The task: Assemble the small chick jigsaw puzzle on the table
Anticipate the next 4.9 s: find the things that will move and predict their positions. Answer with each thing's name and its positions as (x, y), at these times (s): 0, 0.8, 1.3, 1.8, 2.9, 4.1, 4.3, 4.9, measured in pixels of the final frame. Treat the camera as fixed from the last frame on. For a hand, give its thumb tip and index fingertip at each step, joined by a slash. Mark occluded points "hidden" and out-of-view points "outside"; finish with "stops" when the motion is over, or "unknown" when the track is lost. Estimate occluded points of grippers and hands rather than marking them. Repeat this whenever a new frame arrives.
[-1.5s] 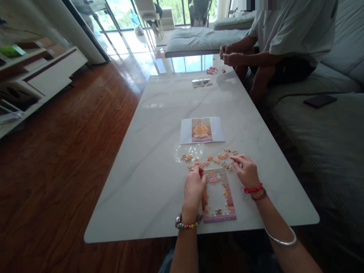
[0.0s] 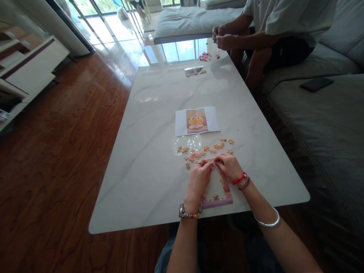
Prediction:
small orange jigsaw piece: (188, 165) (188, 165) (188, 165) (186, 164) (199, 166) (202, 139) (201, 136) (210, 174)
small orange jigsaw piece: (230, 152) (230, 152) (230, 152) (230, 152) (208, 165) (207, 139) (206, 136) (215, 175)
left hand: (211, 168)/(215, 165) (213, 175)/(215, 165) (212, 175)/(215, 165) (186, 168)/(185, 163) (197, 169)/(199, 169) (199, 143)/(200, 142) (197, 139)/(198, 139) (207, 179)/(208, 178)
right hand: (216, 162)/(214, 164) (217, 172)/(213, 170) (217, 168)/(213, 169) (231, 157)/(228, 152) (209, 170)/(205, 162) (209, 140)/(208, 139) (209, 134)/(208, 135) (218, 174)/(218, 175)

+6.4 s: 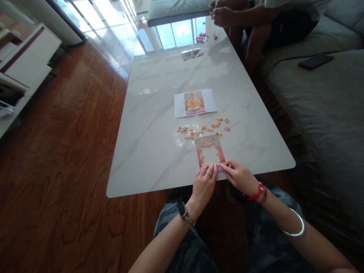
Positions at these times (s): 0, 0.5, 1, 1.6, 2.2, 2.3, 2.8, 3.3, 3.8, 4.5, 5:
yellow and cream jigsaw piece: hidden hidden hidden hidden (176, 126) (176, 126) (176, 126) (177, 129) (174, 133) (202, 165) (204, 166)
left hand: (214, 177)/(218, 166) (208, 166)/(215, 161) (185, 124)/(188, 122) (187, 129)/(189, 127) (170, 133)/(170, 130) (172, 133)/(172, 130) (178, 131)/(180, 131) (178, 134)/(178, 134) (176, 136)/(177, 137) (200, 163)/(201, 162) (200, 167)/(203, 165)
right hand: (225, 172)/(219, 167) (226, 165)/(219, 161) (221, 132)/(219, 129) (216, 122)/(214, 120) (225, 122)/(224, 122) (226, 123)/(225, 123) (212, 123)/(210, 122) (194, 126)/(194, 127) (180, 135)/(180, 136) (210, 166)/(207, 169) (210, 167)/(208, 169)

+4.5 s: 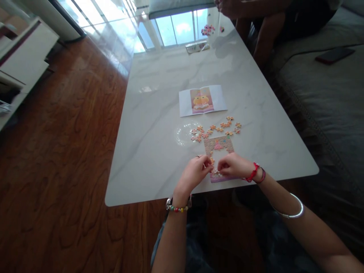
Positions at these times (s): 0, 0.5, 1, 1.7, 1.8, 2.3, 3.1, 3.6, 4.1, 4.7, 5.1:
left hand: (211, 168)/(212, 167) (210, 172)/(214, 170) (214, 175)/(214, 170) (210, 172)/(214, 170) (210, 170)/(215, 169) (212, 171)/(215, 169) (214, 169)/(215, 169) (212, 171)/(215, 170) (213, 171)/(215, 170) stops

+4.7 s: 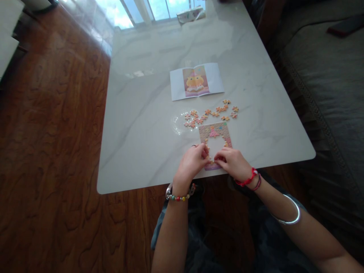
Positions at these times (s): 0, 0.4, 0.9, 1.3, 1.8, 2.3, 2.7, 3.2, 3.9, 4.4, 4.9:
left hand: (209, 161)/(209, 157) (208, 161)/(209, 156) (206, 162)/(209, 157) (206, 161)/(209, 157) (204, 163)/(210, 157) (203, 161)/(210, 157) (205, 162)/(209, 158) (210, 162)/(209, 157) (212, 162)/(208, 156) (207, 160)/(209, 156) (173, 127)/(172, 124)
right hand: (217, 160)/(215, 163) (217, 160)/(216, 163) (221, 159)/(215, 159) (216, 163)/(214, 161) (217, 160)/(212, 157) (215, 160)/(215, 162) (216, 161)/(214, 163) (216, 163)/(217, 161) (215, 161)/(220, 163) (224, 143)/(229, 147) (226, 113)/(230, 120)

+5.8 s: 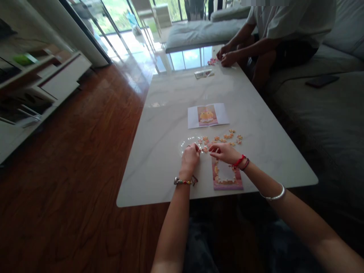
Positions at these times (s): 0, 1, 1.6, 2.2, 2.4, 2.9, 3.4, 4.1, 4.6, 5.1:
pink and cream jigsaw piece: (205, 151) (220, 161) (224, 177) (222, 173) (222, 175) (219, 176) (219, 172) (221, 171) (221, 170) (226, 160)
left hand: (199, 152)/(199, 151) (209, 162)/(208, 161) (215, 174)/(216, 170) (213, 177)/(217, 173) (213, 177)/(216, 173) (213, 177)/(216, 172) (213, 177)/(217, 172) (213, 177)/(217, 172) (214, 176)/(216, 172) (213, 172)/(217, 164)
right hand: (211, 155)/(209, 154) (220, 164)/(219, 164) (228, 178)/(225, 179) (225, 175)/(221, 174) (225, 177)/(224, 178) (223, 179)/(219, 179) (220, 175)/(219, 175) (224, 172)/(222, 174) (223, 172)/(223, 173) (229, 161)/(227, 161)

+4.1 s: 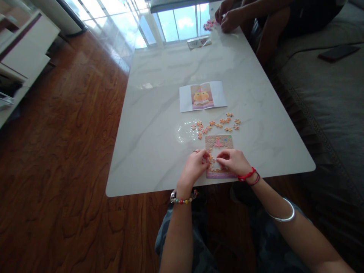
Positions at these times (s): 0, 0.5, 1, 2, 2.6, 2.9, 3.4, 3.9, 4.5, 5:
pink and cream jigsaw piece: (214, 159) (215, 159) (220, 148) (209, 157) (216, 155) (220, 155) (225, 160) (223, 159) hidden hidden
left hand: (206, 164)/(210, 159) (207, 164)/(210, 159) (206, 160)/(211, 151) (208, 160)/(211, 152) (215, 163)/(218, 154) (219, 165)/(221, 158) (223, 164)/(224, 161) (221, 158)/(225, 157) (194, 133)/(198, 133) (193, 124)/(194, 122)
right hand: (218, 160)/(216, 161) (218, 160)/(217, 161) (224, 149)/(222, 148) (219, 163)/(209, 160) (225, 163)/(217, 159) (233, 158)/(223, 156) (229, 163)/(226, 162) (228, 163)/(224, 162) (236, 121)/(234, 124) (218, 131)/(217, 135)

